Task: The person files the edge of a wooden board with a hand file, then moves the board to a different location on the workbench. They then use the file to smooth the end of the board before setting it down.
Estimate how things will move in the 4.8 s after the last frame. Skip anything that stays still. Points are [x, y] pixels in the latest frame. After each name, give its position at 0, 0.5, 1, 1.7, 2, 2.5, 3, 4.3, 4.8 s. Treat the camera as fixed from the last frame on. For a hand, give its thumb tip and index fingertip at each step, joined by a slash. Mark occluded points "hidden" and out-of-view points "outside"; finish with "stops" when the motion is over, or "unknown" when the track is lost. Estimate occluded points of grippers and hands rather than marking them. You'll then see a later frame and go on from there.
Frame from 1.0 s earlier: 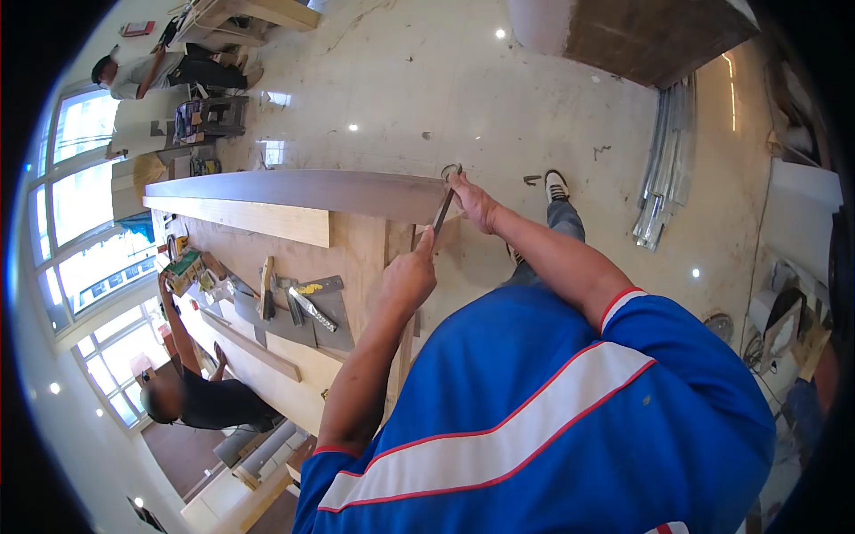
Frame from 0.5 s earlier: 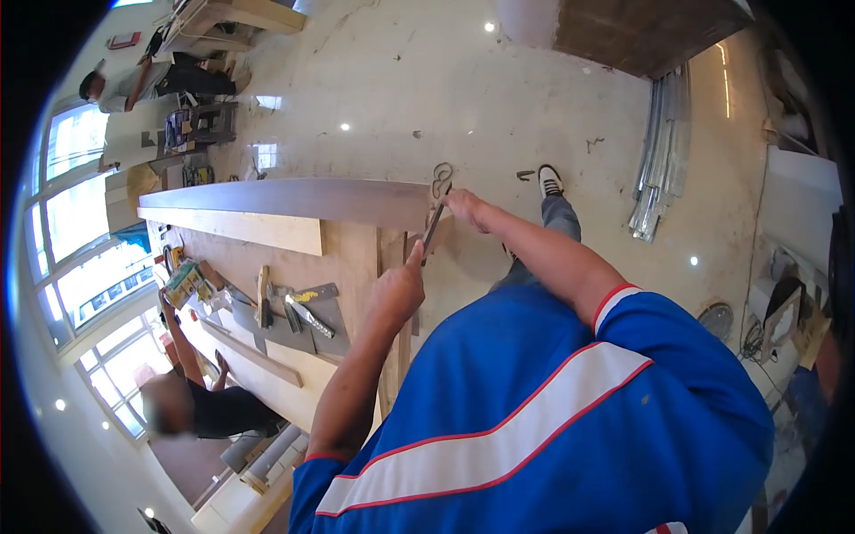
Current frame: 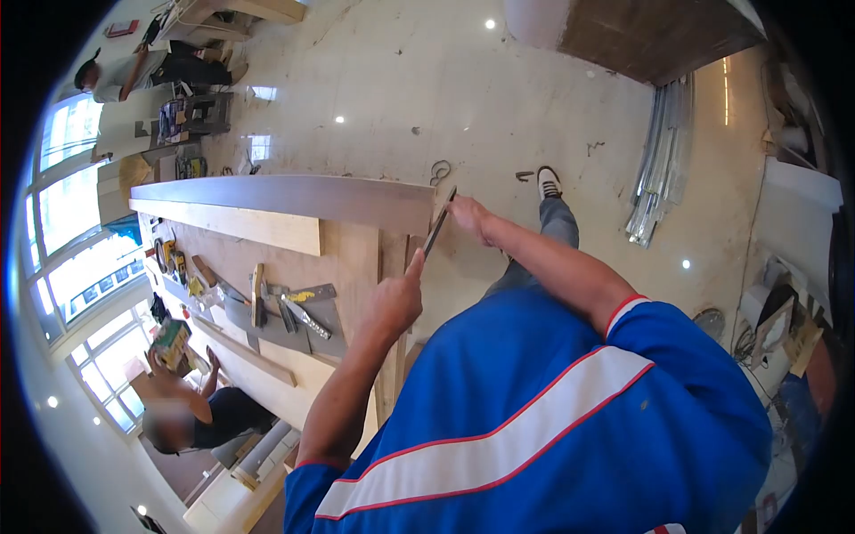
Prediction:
long flat metal hand file: [437, 227] [424, 243] [389, 248] [388, 267] [391, 266] [391, 266] [392, 266] [401, 261] [423, 223]
left hand: [407, 288]/[415, 248] [406, 305]/[407, 269] [398, 323]/[380, 291] [408, 329]/[388, 297] [406, 325]/[388, 295] [406, 324]/[388, 294] [407, 325]/[389, 295] [413, 328]/[395, 296] [402, 277]/[402, 238]
right hand: [444, 208]/[445, 211] [438, 214]/[434, 213] [437, 216]/[435, 205] [427, 223]/[431, 221] [426, 224]/[433, 220] [434, 226]/[432, 226] [429, 226]/[432, 228] [431, 227]/[427, 193] [431, 179]/[438, 189]

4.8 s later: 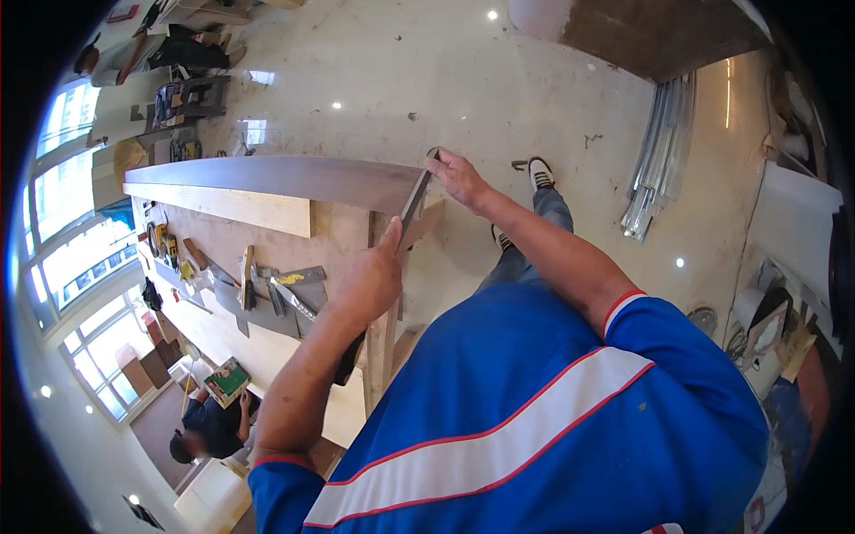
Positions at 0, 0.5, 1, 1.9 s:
left hand: [391, 257]/[392, 218] [393, 236]/[401, 205] [388, 245]/[393, 211] [392, 255]/[396, 219]
right hand: [425, 160]/[432, 171] [430, 164]/[438, 174] [426, 156]/[430, 167] [425, 178]/[433, 169]

